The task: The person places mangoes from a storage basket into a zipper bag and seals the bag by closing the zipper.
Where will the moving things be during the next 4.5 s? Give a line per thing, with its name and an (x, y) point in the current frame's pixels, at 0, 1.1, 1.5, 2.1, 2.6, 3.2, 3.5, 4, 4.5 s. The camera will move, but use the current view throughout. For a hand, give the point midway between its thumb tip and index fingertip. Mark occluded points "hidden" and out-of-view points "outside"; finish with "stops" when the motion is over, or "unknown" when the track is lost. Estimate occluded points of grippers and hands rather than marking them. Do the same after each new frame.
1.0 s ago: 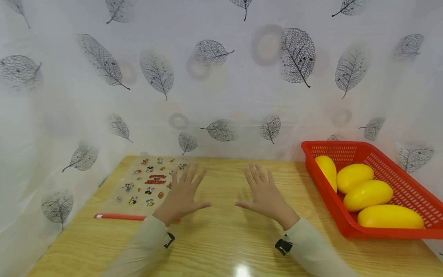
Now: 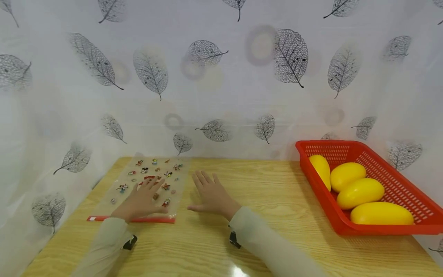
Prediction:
clear cartoon-print bag with red zipper: (143, 189) (150, 190) (158, 191) (172, 196) (181, 201) (188, 207) (191, 205) stops
left hand: (166, 195) (155, 214) (161, 217) (181, 224) (198, 227) (213, 228) (218, 225) (216, 224) (213, 207)
right hand: (189, 191) (162, 212) (181, 218) (203, 219) (221, 215) (232, 203) (234, 198) (235, 193) (238, 188)

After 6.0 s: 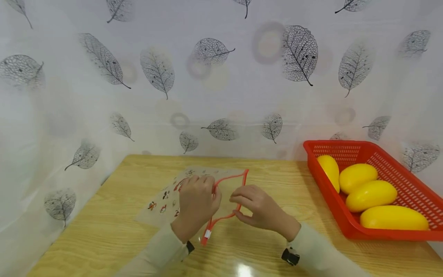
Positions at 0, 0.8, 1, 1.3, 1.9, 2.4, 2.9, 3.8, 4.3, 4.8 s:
clear cartoon-print bag with red zipper: (194, 202) (198, 202) (199, 201) (202, 201) (203, 199) (195, 201) stops
left hand: (214, 190) (219, 188) (217, 188) (218, 190) (218, 212) (210, 191) (212, 191) (211, 183) (215, 183) (215, 183)
right hand: (231, 206) (234, 218) (239, 217) (241, 215) (240, 203) (240, 210) (239, 213) stops

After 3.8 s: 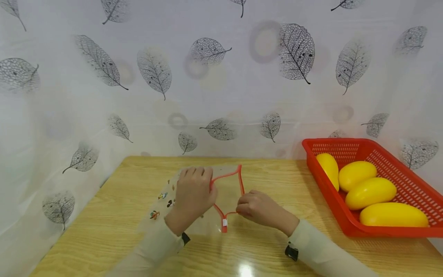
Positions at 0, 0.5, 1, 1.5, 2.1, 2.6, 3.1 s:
right hand: (238, 214) (239, 216) (238, 213) (247, 188) (271, 151) (301, 144) (327, 151)

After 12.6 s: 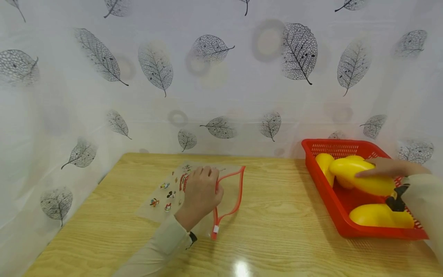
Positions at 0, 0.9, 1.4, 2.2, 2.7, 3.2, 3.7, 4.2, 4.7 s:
yellow mango: (361, 176) (356, 159) (346, 154) (328, 148) (315, 147) (301, 148) (291, 151) (284, 154) (278, 156)
left hand: (216, 182) (213, 179) (211, 178) (211, 178) (211, 177) stops
right hand: (359, 173) (351, 155) (342, 149) (324, 144) (311, 143) (298, 144) (287, 147) (279, 151) (274, 153)

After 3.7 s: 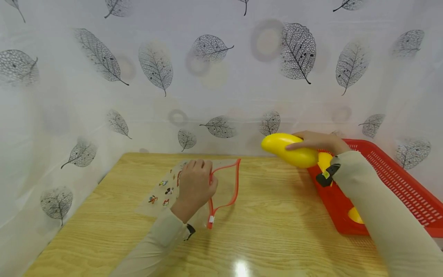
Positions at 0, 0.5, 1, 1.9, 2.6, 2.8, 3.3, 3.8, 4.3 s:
yellow mango: (290, 150) (283, 153) (277, 155) (270, 157) (264, 161) (263, 162) (258, 166) (252, 170) (248, 173)
right hand: (286, 146) (278, 150) (274, 152) (266, 154) (261, 158) (260, 159) (255, 164) (248, 168) (244, 169)

